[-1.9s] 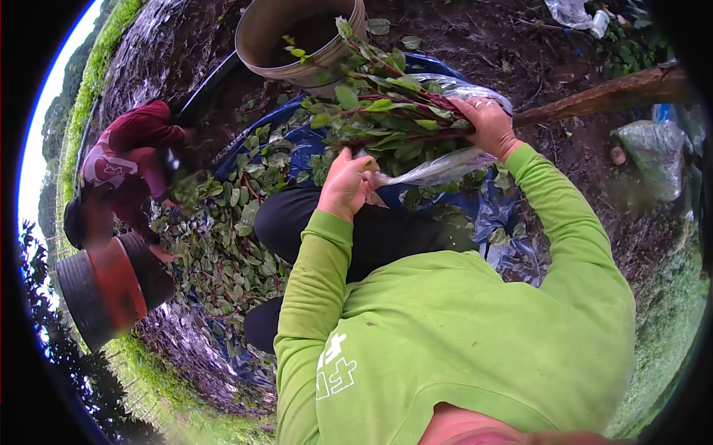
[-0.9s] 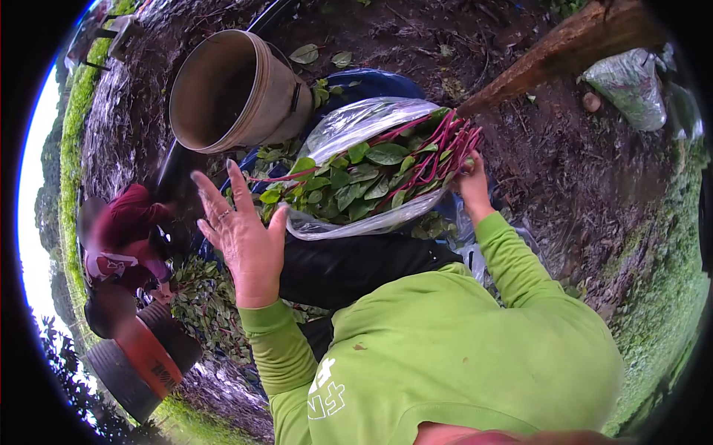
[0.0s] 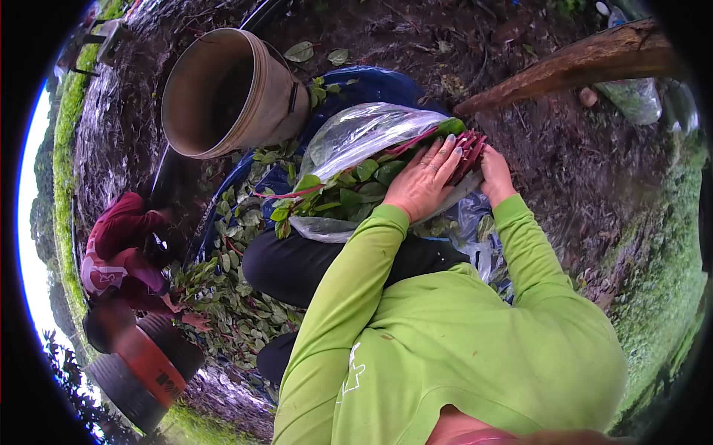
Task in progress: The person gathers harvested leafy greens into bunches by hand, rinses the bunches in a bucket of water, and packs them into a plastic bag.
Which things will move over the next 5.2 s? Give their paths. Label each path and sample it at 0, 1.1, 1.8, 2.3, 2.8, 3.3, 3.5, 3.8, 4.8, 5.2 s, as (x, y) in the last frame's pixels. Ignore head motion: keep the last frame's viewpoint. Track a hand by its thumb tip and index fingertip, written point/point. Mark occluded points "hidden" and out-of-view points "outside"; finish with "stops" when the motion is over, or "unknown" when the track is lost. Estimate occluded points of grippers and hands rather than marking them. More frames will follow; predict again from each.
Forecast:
clear plastic bag: (362, 139) (366, 179) (362, 167) (345, 115) (331, 158) (379, 139) (379, 139) (377, 109) (380, 65) (380, 65)
large bunch of red-stemmed greens: (362, 184) (362, 192) (353, 172) (350, 127) (392, 121) (398, 137) (400, 138) (393, 111) hidden hidden
left hand: (449, 189)/(456, 151) (281, 209)/(278, 212) (249, 166)/(253, 161) (267, 142)/(261, 134) (281, 155)/(284, 145) (299, 159)/(311, 158) (303, 167)/(311, 171) (297, 125)/(303, 131) (304, 297)/(299, 295) (258, 326)/(251, 313)
right hand: (477, 147)/(467, 141) (466, 142)/(463, 132) (449, 88)/(443, 84) (414, 17)/(417, 5) (351, 163)/(339, 154) (457, 46)/(469, 38) (451, 20)/(456, 20) outside (185, 320)/(178, 322) (215, 320)/(213, 315)

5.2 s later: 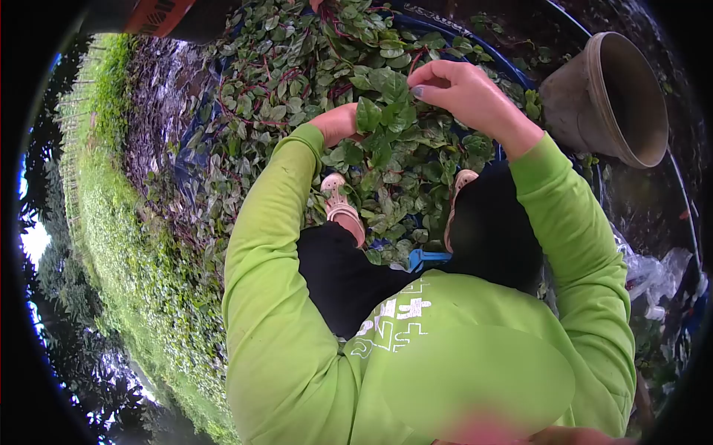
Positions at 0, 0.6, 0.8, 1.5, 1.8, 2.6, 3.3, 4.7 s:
small bunch of red-stemmed greens: (384, 111) (382, 123) (358, 129) (326, 104) (316, 105) (305, 143) (394, 168) (404, 127)
left hand: (373, 137)/(385, 120) (364, 118)/(354, 105) (351, 134)/(336, 118) (312, 105)/(311, 99) (307, 106)/(311, 99) (291, 134)/(291, 130) (355, 143)/(359, 135) (393, 118)/(397, 122)
right hand: (421, 89)/(417, 79) (373, 80)/(365, 105) (378, 136)/(346, 112) (320, 112)/(335, 66) (314, 112)/(320, 62) (431, 27)/(435, 18) (411, 159)/(411, 158) (417, 142)/(422, 135)

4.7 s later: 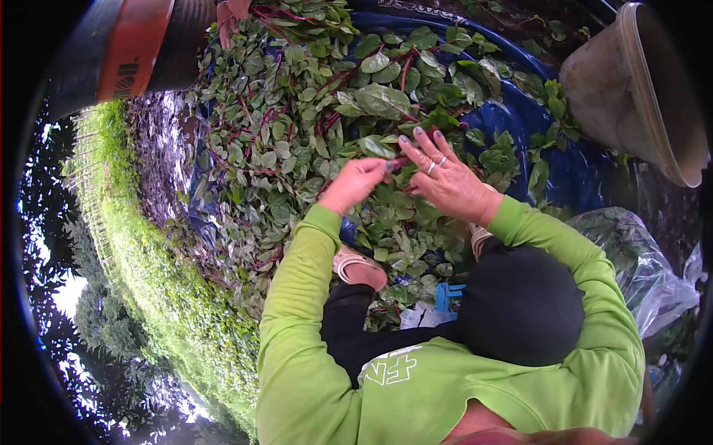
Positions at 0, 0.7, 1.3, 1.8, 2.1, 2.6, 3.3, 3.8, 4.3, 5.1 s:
small bunch of red-stemmed greens: (401, 172) (413, 225) (422, 210) (436, 179) (435, 183) (433, 192) (437, 194) (435, 200) stops
left hand: (387, 163)/(393, 164) (322, 158)/(323, 151) (392, 117)/(403, 99) (428, 182)/(430, 175) (430, 186)/(430, 179) (431, 196)/(424, 192) (432, 193)/(431, 188) (368, 179)/(365, 187) (410, 206)/(400, 201) (405, 188)/(397, 199)
right hand: (420, 192)/(425, 183) (429, 228)/(428, 220) (441, 199)/(432, 194) (454, 186)/(447, 180) (452, 184)/(447, 179) (449, 196)/(446, 194) (449, 196)/(447, 194) (454, 195)/(448, 191) (452, 195)/(442, 188) (445, 200)/(438, 194)

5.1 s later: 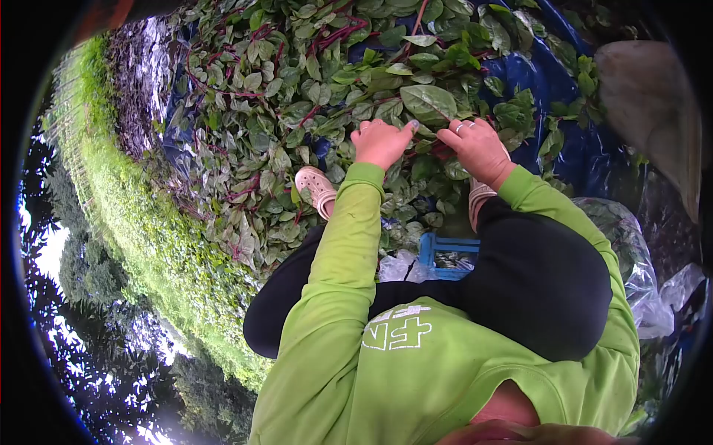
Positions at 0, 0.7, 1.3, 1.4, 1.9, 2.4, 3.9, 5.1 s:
small bunch of red-stemmed greens: (435, 142) (427, 148) (416, 172) (422, 192) (431, 173) (436, 191) (435, 160) (441, 146)
left hand: (407, 124)/(395, 136) (424, 135)/(428, 131) (386, 127)/(393, 133) (331, 130)/(336, 134) (430, 150)/(435, 147) (366, 101)/(370, 95) (351, 52)/(345, 43) (419, 115)/(424, 106)
right hand: (453, 146)/(446, 138) (443, 157)/(437, 151) (432, 184)/(427, 182) (437, 189)/(432, 187) (442, 169)/(437, 163) (446, 183)/(444, 182) (460, 156)/(455, 149) (456, 136)/(453, 128)

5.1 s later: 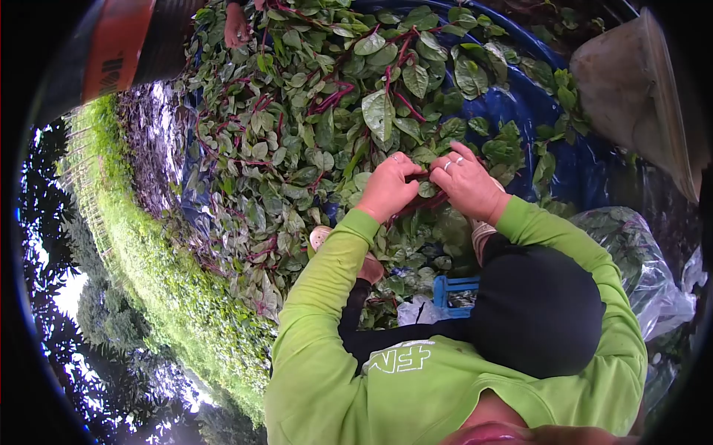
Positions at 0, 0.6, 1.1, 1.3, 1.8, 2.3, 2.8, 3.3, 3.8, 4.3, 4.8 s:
small bunch of red-stemmed greens: (432, 198) (431, 206) (437, 208) (439, 210) (438, 198) (441, 199) (437, 187) (431, 209) (425, 213) (432, 197) (430, 205)
left hand: (409, 172)/(413, 163) (356, 68)/(353, 69) (415, 100)/(412, 111) (426, 111)/(427, 121) (431, 150)/(437, 150) (434, 174)/(437, 153) (382, 94)/(384, 83) (373, 99)/(369, 85) (333, 65)/(333, 64) (408, 115)/(406, 102) (419, 156)/(407, 152)
right hand: (445, 187)/(441, 180) (446, 193)/(438, 187) (448, 197)/(444, 192) (448, 198)/(446, 193) (452, 185)/(449, 178) (452, 188)/(448, 181) (457, 171)/(450, 165) (445, 191)/(434, 185) (434, 193)/(427, 189) (433, 174)/(428, 163) (442, 192)/(432, 185)

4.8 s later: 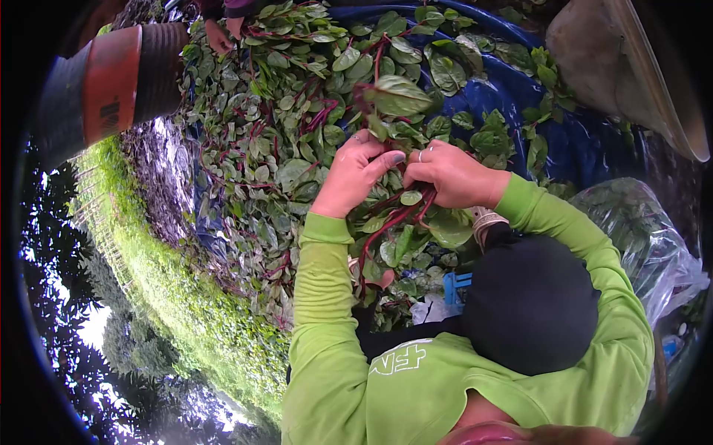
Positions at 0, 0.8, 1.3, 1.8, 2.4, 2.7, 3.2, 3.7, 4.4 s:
small bunch of red-stemmed greens: (414, 206) (428, 211) (431, 211) (430, 219) (422, 222) (412, 225) (421, 205) (410, 183) (427, 201)
left hand: (397, 161)/(387, 159) (370, 177)/(373, 166) (356, 180)/(330, 150) (326, 176)/(324, 178) (351, 172)/(369, 167) (362, 150)/(365, 150) (361, 130)/(354, 128) (370, 175)/(369, 171) (382, 93)/(372, 83)
right hand: (425, 192)/(413, 187) (443, 195)/(431, 195) (447, 199)/(435, 201) (445, 201)/(433, 202) (437, 208)/(429, 208) (417, 203)/(408, 198) (432, 184)/(427, 183) (427, 168)/(417, 162) (437, 184)/(430, 178)

